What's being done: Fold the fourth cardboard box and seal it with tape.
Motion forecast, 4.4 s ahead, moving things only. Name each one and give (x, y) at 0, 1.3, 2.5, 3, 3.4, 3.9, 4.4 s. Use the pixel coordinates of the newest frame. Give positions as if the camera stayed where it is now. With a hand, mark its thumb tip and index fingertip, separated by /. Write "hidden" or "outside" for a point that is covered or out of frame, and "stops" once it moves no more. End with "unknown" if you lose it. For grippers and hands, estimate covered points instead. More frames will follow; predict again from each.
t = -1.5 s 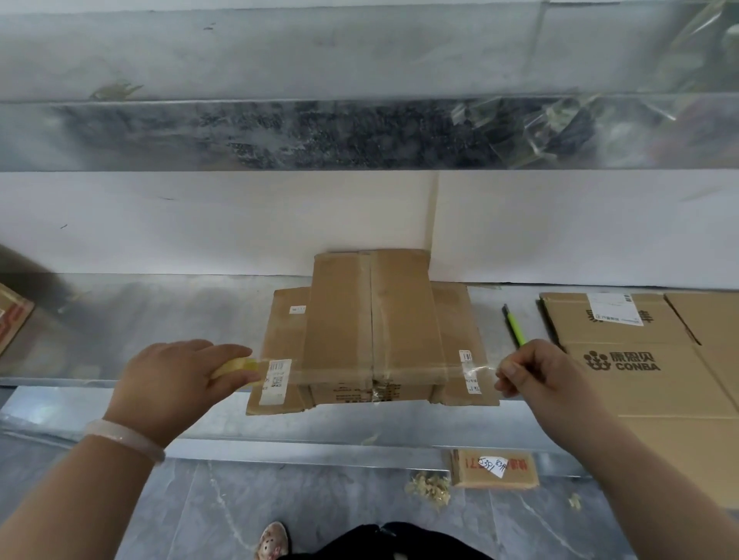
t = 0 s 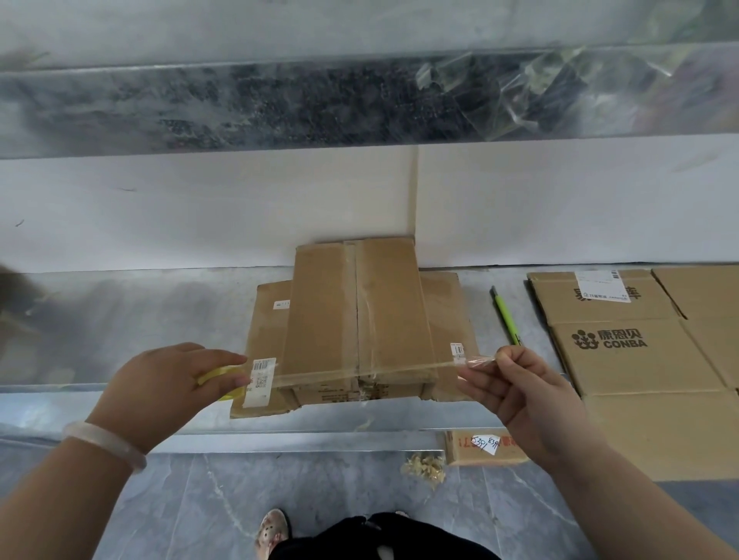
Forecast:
yellow tape roll: (219, 379) (214, 399) (225, 400) (236, 400) (244, 397) (244, 396) (228, 399)
left hand: (238, 374)/(248, 352) (232, 383)/(244, 386) (252, 381)/(258, 378) (270, 373)/(265, 374) (281, 374)/(269, 378) (279, 373)/(267, 377) (259, 371)/(266, 366)
right hand: (497, 357)/(493, 363) (482, 360)/(486, 348) (481, 355)/(490, 345) (451, 356)/(457, 354) (431, 361)/(440, 359) (446, 371)/(431, 352) (330, 405)/(310, 362)

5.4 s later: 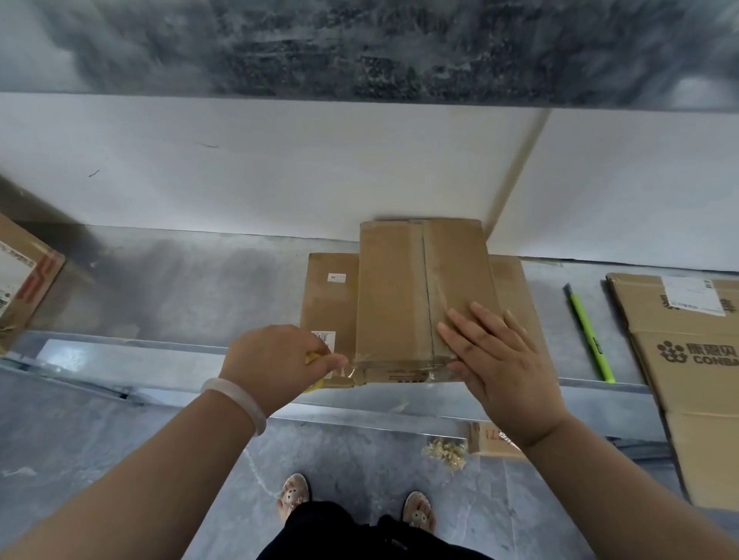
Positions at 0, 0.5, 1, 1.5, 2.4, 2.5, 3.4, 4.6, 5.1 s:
yellow tape roll: (309, 372) (314, 372) (294, 366) (291, 353) hidden hidden (293, 351) (255, 308) (241, 287)
green utility knife: (590, 334) (590, 334) (590, 334) (590, 334) (581, 320) (581, 320) (327, 402) (430, 420) (553, 341)
left hand: (351, 356)/(332, 348) (352, 347)/(330, 349) (321, 357)/(338, 329) (313, 360)/(319, 338) (327, 353)/(325, 363) (327, 354)/(325, 363) (320, 344)/(320, 347) (279, 304)/(277, 311) (261, 314)/(276, 306)
right hand: (453, 352)/(443, 319) (426, 367)/(426, 307) (343, 362)/(343, 339) (344, 361)/(340, 335) (586, 347)/(598, 347) (594, 352)/(599, 355) (332, 432)/(328, 376) (415, 466)/(433, 410) (567, 388)/(561, 344)

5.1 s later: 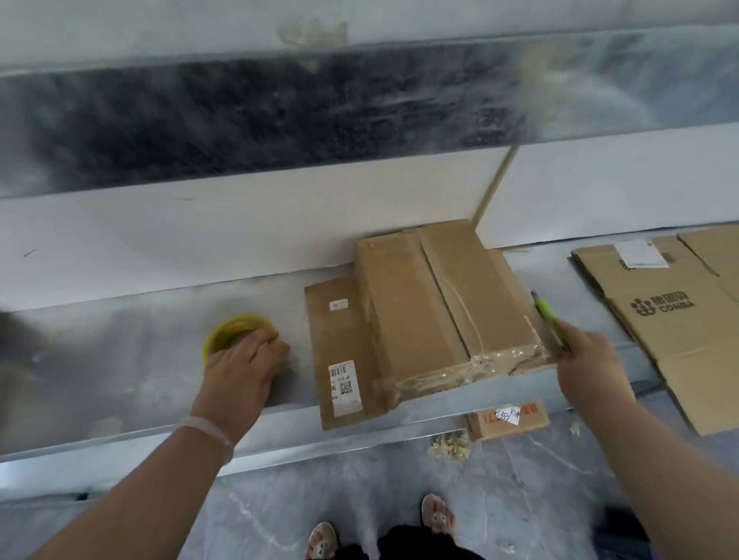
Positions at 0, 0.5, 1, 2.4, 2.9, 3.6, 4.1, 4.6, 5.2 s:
brown cardboard box: (439, 312) (439, 312) (431, 301) stops
left hand: (267, 366)/(279, 353) (429, 396)/(381, 351) (419, 365)/(376, 333) (400, 358)/(402, 328) (414, 364)/(403, 330) (402, 360)/(396, 321) (398, 360)/(363, 327) (385, 359)/(359, 332) (385, 356)/(375, 338)
right hand: (576, 360)/(557, 321) (509, 360)/(517, 314) (482, 348)/(479, 315) (501, 344)/(482, 312) (497, 349)/(479, 319) (497, 347)/(485, 313) (499, 351)/(509, 306) (511, 344)/(507, 310) (507, 335)/(495, 324)

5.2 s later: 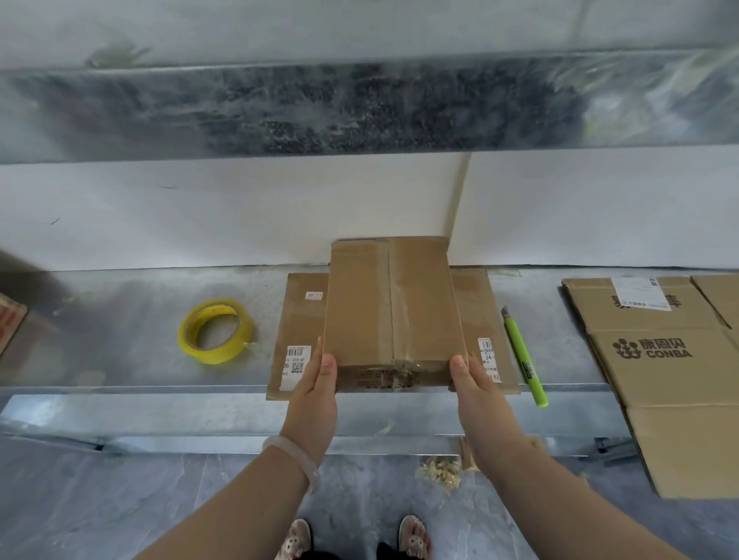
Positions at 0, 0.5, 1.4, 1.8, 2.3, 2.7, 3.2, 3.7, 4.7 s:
brown cardboard box: (391, 314) (392, 312) (391, 310) (391, 309) (376, 348) (380, 388) (356, 354) (360, 330) (326, 301)
left hand: (327, 355)/(328, 337) (329, 355)/(330, 337) (384, 359)/(387, 337) (378, 360)/(328, 307) (351, 417)/(322, 341) (300, 413)/(308, 313) (304, 351)/(270, 298) (327, 372)/(331, 367) (296, 308)/(301, 267)
right hand: (455, 354)/(454, 343) (454, 354)/(441, 362) (409, 362)/(404, 338) (423, 361)/(451, 306) (466, 374)/(461, 336) (449, 306)/(455, 291) (446, 341)/(458, 306) (414, 328)/(399, 278) (362, 301)/(367, 270)

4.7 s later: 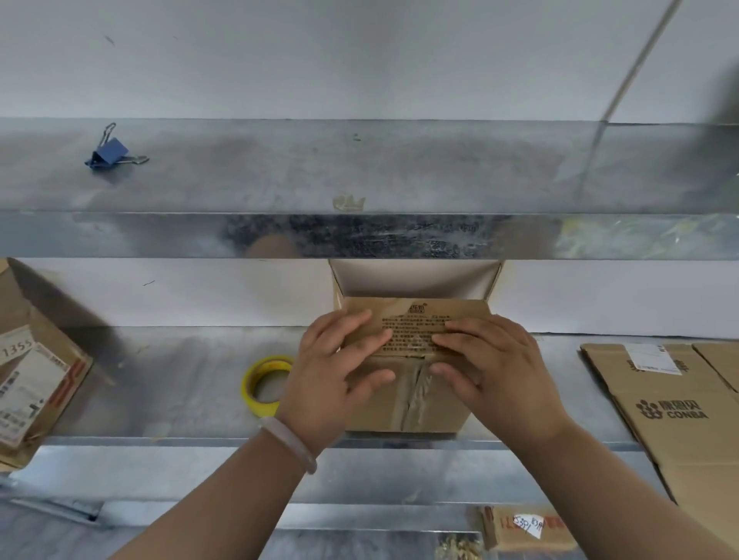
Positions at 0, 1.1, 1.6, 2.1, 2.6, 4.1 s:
yellow tape roll: (270, 386) (275, 391) (276, 372) (293, 360) (256, 375) (296, 350)
left hand: (388, 363)/(385, 329) (271, 441)/(278, 416) (273, 395)/(286, 363) (326, 372)/(315, 332) (250, 334)/(231, 377) (300, 326)/(290, 345)
right hand: (439, 359)/(437, 333) (434, 389)/(433, 339) (303, 375)/(310, 341) (366, 348)/(367, 361) (471, 305)/(470, 320) (547, 339)/(547, 353)

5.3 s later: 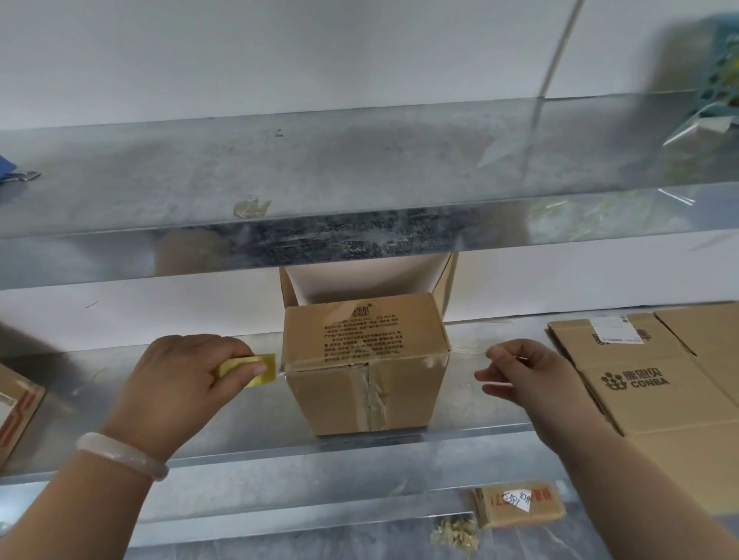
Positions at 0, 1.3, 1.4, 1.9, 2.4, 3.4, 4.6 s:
yellow tape roll: (246, 371) (256, 373) (256, 375) (251, 376) (232, 393) (230, 393) (260, 377)
green utility knife: (523, 402) (523, 402) (523, 402) (523, 402) (523, 402) (523, 402) (527, 385)
left hand: (257, 362)/(248, 366) (279, 362)/(285, 354) (278, 361)/(287, 354) (271, 365)/(284, 353) (241, 392)/(271, 347) (246, 382)/(263, 344) (264, 371)/(265, 383)
right hand: (492, 351)/(488, 357) (484, 359)/(495, 321) (425, 378)/(422, 327) (377, 362)/(378, 349) (345, 358)/(348, 333) (346, 359)/(349, 332) (544, 420)/(536, 419)

